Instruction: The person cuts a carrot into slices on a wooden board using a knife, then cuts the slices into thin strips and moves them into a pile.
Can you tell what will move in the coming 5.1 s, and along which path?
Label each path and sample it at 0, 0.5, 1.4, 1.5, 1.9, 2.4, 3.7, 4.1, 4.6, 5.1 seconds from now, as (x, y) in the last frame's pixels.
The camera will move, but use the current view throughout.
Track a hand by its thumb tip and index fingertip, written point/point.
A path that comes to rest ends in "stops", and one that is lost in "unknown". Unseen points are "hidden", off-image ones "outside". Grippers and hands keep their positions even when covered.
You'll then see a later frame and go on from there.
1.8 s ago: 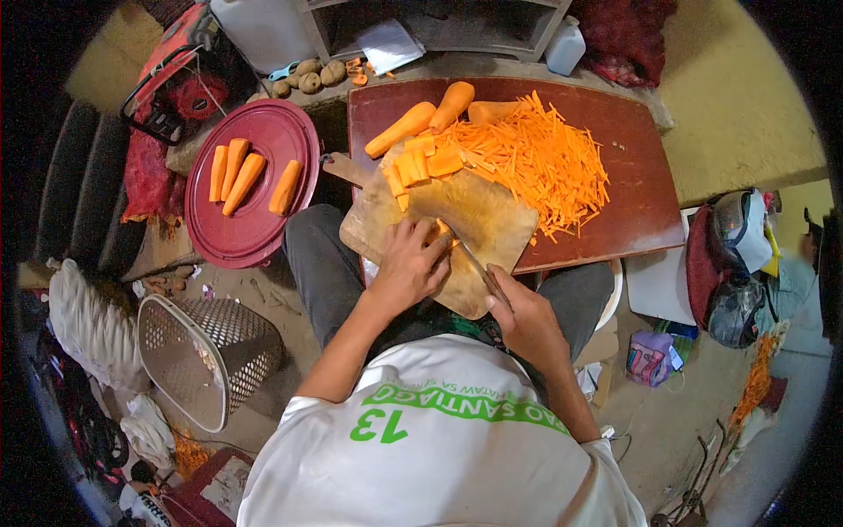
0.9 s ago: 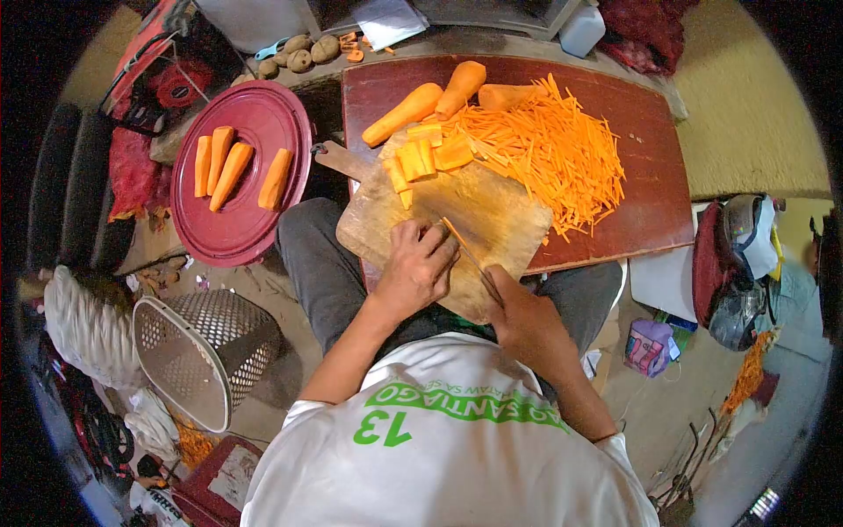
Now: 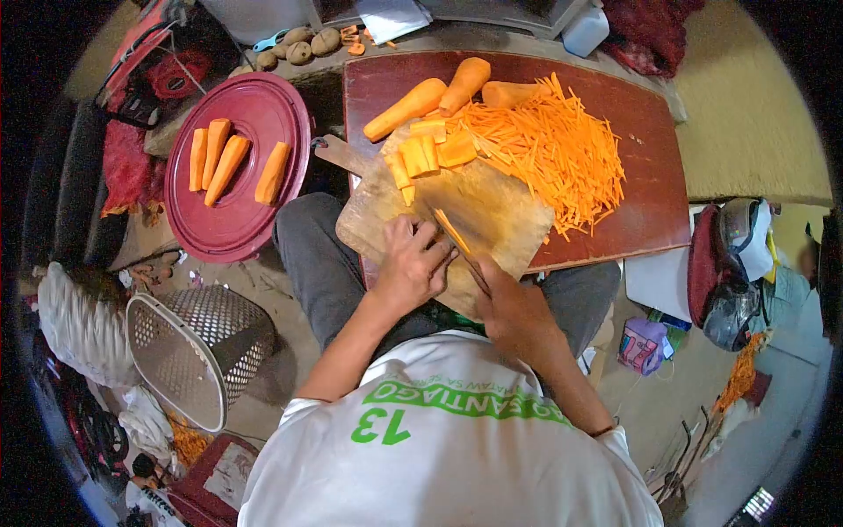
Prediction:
kitchen knife with patterned blade: (464, 254) (455, 248) (456, 255) (471, 271) (463, 266) (460, 265) (457, 259) (474, 242) (470, 268) (552, 178)
carrot slices cut into strips: (448, 231) (445, 228) (448, 239) (446, 243) (449, 247) (447, 249) (442, 251) (455, 245) (455, 245) (544, 187)
left hand: (444, 263)/(451, 244) (436, 264)/(449, 241) (428, 267)/(441, 241) (427, 266)/(439, 241) (425, 261)/(435, 243) (425, 259)/(433, 242) (431, 254)/(431, 243) (432, 251)/(432, 244) (416, 237)/(414, 231) (424, 241)/(422, 238)
right hand: (479, 295)/(482, 270) (470, 290)/(474, 263) (473, 298)/(477, 270) (484, 315)/(488, 287) (478, 308)/(481, 280) (480, 309)/(482, 279) (476, 301)/(477, 274) (497, 287)/(496, 259) (500, 305)/(498, 280) (568, 212)/(568, 185)

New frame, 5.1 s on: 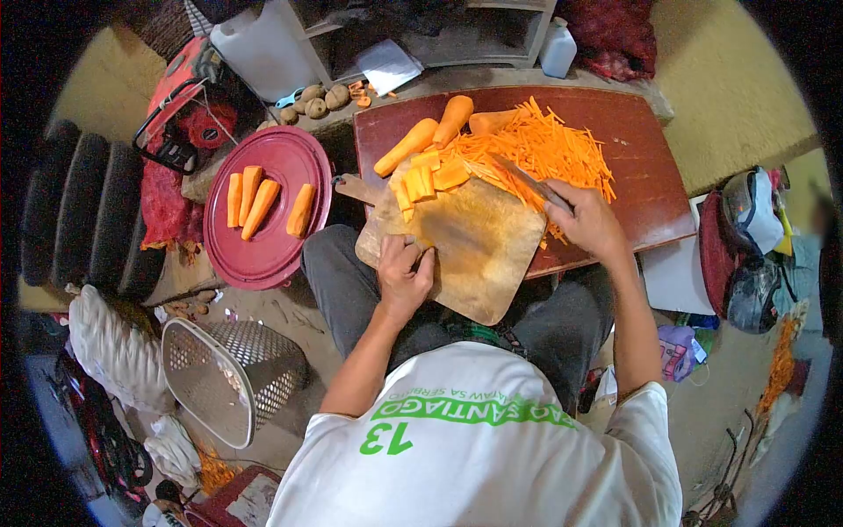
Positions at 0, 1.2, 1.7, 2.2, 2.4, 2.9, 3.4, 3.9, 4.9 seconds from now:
kitchen knife with patterned blade: (529, 182) (509, 230) (516, 240) (503, 241) (506, 260) (513, 254) (518, 256) (510, 260) (532, 191)
stack of wide carrot slices: (450, 175) (457, 175) (459, 198) (460, 244) stops
left hand: (428, 251)/(425, 248) (454, 192)/(457, 168) (458, 219)/(459, 193) (467, 255)/(458, 233) (485, 242)/(481, 220) (498, 226)/(489, 223) (507, 224)/(505, 225) (509, 178)/(509, 182) (448, 259)/(451, 232)
right hand: (548, 208)/(546, 186) (526, 260)/(527, 246) (529, 283)/(534, 255) (522, 283)/(518, 253) (525, 294)/(512, 265) (543, 297)/(525, 266) (548, 299)/(531, 268) (536, 306)/(526, 275) (547, 218)/(542, 201)

